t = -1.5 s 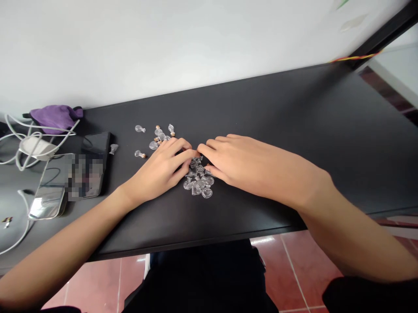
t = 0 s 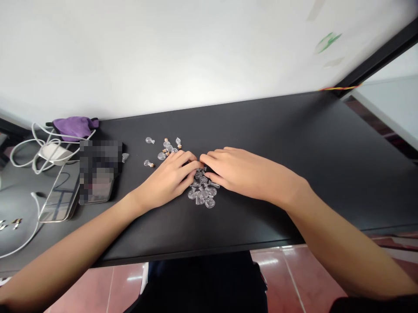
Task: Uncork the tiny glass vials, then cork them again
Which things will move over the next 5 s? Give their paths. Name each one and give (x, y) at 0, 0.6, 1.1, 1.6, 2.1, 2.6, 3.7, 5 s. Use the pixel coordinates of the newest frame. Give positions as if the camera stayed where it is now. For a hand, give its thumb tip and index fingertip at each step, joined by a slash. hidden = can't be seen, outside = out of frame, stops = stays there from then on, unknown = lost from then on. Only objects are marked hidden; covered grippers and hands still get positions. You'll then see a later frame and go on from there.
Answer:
left hand: (195, 172)/(204, 171) (194, 172)/(203, 170) (194, 173)/(201, 171) (193, 172)/(201, 173) (192, 172)/(200, 173) (192, 172)/(199, 174) (192, 171)/(199, 174) (186, 163)/(196, 159)
right hand: (209, 171)/(208, 171) (203, 169)/(209, 173) (201, 170)/(209, 168) (201, 168)/(209, 167) (202, 170)/(207, 168) (202, 170)/(207, 168) (202, 169)/(207, 169) (195, 168)/(201, 164)

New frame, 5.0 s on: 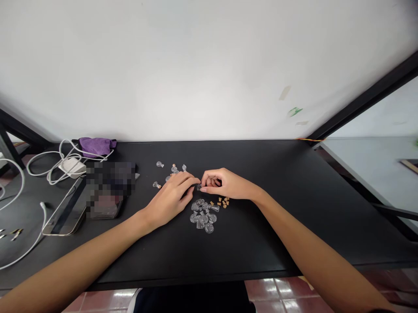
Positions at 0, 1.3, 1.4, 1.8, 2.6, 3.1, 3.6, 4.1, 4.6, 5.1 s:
tiny faceted glass vial: (184, 168) (196, 168) (200, 169) (207, 175) (203, 178) (202, 179) (198, 184) (200, 188) (204, 192) (204, 192)
left hand: (193, 187)/(202, 185) (185, 180)/(191, 172) (183, 180)/(188, 173) (185, 182)/(190, 177) (199, 188)/(198, 182) (202, 186)/(199, 187) (197, 186)/(200, 185) (197, 192)/(199, 195) (193, 197)/(195, 196) (158, 163)/(162, 161)
right hand: (201, 192)/(205, 190) (200, 183)/(208, 189) (200, 180)/(208, 186) (204, 175)/(207, 175) (200, 180)/(204, 179) (200, 180)/(198, 175) (202, 184)/(207, 180) (206, 181)/(210, 187) (214, 183)/(216, 183) (213, 179)/(226, 186)

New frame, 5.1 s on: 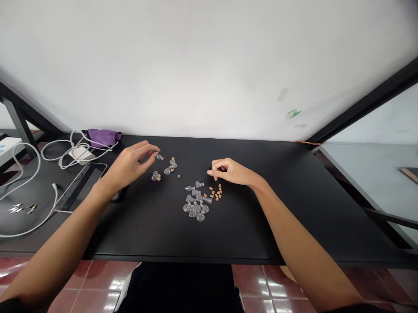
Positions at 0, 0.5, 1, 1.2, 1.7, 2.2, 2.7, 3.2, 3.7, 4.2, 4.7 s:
tiny slender glass vial: (189, 188) (189, 188) (189, 188) (189, 188) (194, 176) (207, 168) stops
left hand: (157, 154)/(161, 153) (167, 173)/(165, 164) (161, 161)/(169, 159) (164, 164)/(174, 160) (157, 157)/(168, 150) (155, 159)/(167, 143) (146, 156)/(162, 143) (128, 139)/(138, 131) (156, 161)/(166, 157) (167, 161)/(172, 155) (180, 174)/(188, 167)
right hand: (207, 172)/(219, 180) (206, 158)/(219, 170) (205, 159)/(219, 171) (205, 159)/(218, 171) (205, 162)/(218, 173) (206, 162)/(208, 167) (206, 162)/(203, 167) (206, 163)/(203, 166) (204, 164)/(199, 167) (184, 182)/(173, 183) (187, 175)/(185, 179)

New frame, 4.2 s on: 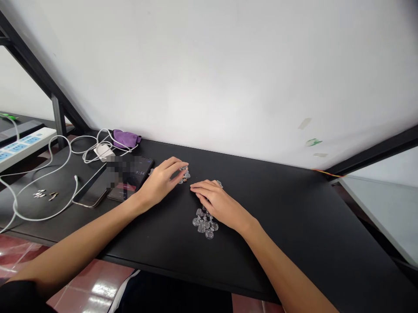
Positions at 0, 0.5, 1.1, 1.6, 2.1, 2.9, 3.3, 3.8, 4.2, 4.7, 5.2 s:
tiny slender glass vial: (217, 183) (217, 183) (217, 183) (221, 185) (217, 185) (214, 202) stops
tiny round glass vial: hidden hidden hidden hidden hidden (182, 180) (204, 194) (206, 193) (209, 196) (212, 188) (201, 195)
tiny cork stopper: hidden hidden hidden hidden hidden hidden hidden (209, 193) (214, 197) (230, 202) hidden
left hand: (185, 171)/(191, 166) (196, 186)/(206, 181) (207, 195)/(215, 192) (203, 203)/(207, 200) (193, 177)/(196, 177) (186, 182)/(186, 180) (202, 196)/(207, 193) (205, 196)/(208, 193) (207, 197)/(209, 195) (213, 191)/(216, 187) (202, 196)/(204, 192)
right hand: (198, 195)/(186, 193) (202, 188)/(199, 191) (231, 201)/(225, 197) (229, 187)/(227, 188) (220, 187)/(223, 188) (218, 204)/(220, 205) (215, 193)/(219, 197) (209, 193)/(215, 200) (216, 196)/(220, 201) (228, 202)/(231, 200) (229, 205)/(231, 203)

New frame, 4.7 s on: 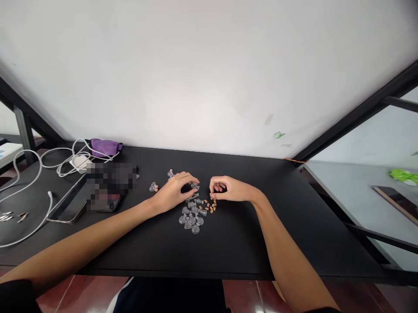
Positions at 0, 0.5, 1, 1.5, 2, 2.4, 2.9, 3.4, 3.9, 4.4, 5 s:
tiny round glass vial: hidden hidden hidden hidden hidden (170, 173) (170, 173) (175, 179) (181, 185) (187, 192) (176, 188)
tiny round glass vial: (195, 186) (185, 194) stops
tiny squarish glass vial: (171, 176) (171, 177) (171, 177) (173, 177) (180, 185) (184, 191) (175, 196) (178, 202) stops
tiny cork stopper: hidden hidden hidden (176, 180) (183, 185) (187, 191) (208, 186) (212, 194) hidden hidden hidden
left hand: (196, 188)/(199, 185) (186, 194)/(188, 191) (170, 179)/(171, 178) (167, 178)/(178, 175) (180, 188)/(185, 183) (183, 195)/(187, 190) (178, 199)/(177, 197) (178, 189)/(177, 189) (172, 183)/(177, 182) (183, 202)/(192, 191) (178, 193)/(185, 187)
right hand: (210, 197)/(213, 195) (211, 200)/(213, 197) (205, 177)/(209, 183) (202, 181)/(205, 185) (194, 184)/(197, 189) (187, 189)/(192, 197) (209, 185)/(216, 189) (211, 194)/(218, 195) (204, 180)/(211, 187) (188, 189)/(195, 198) (204, 180)/(212, 187)

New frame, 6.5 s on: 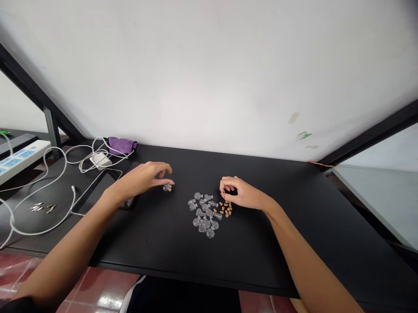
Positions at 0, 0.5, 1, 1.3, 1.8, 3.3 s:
tiny bulbous glass vial: (167, 187) (169, 184) (179, 188) (193, 195) (194, 200) (182, 187)
tiny cork stopper: (170, 190) (172, 189) (182, 190) (198, 196) (205, 193) (211, 189)
left hand: (173, 181)/(170, 176) (169, 188)/(174, 189) (181, 189)/(185, 189) (195, 200)/(196, 195) (197, 207)/(200, 202) (186, 192)/(189, 190)
right hand: (223, 194)/(228, 196) (220, 195)/(227, 195) (218, 187)/(225, 191) (199, 198)/(204, 203) (204, 192)/(213, 202) (210, 189)/(219, 196)

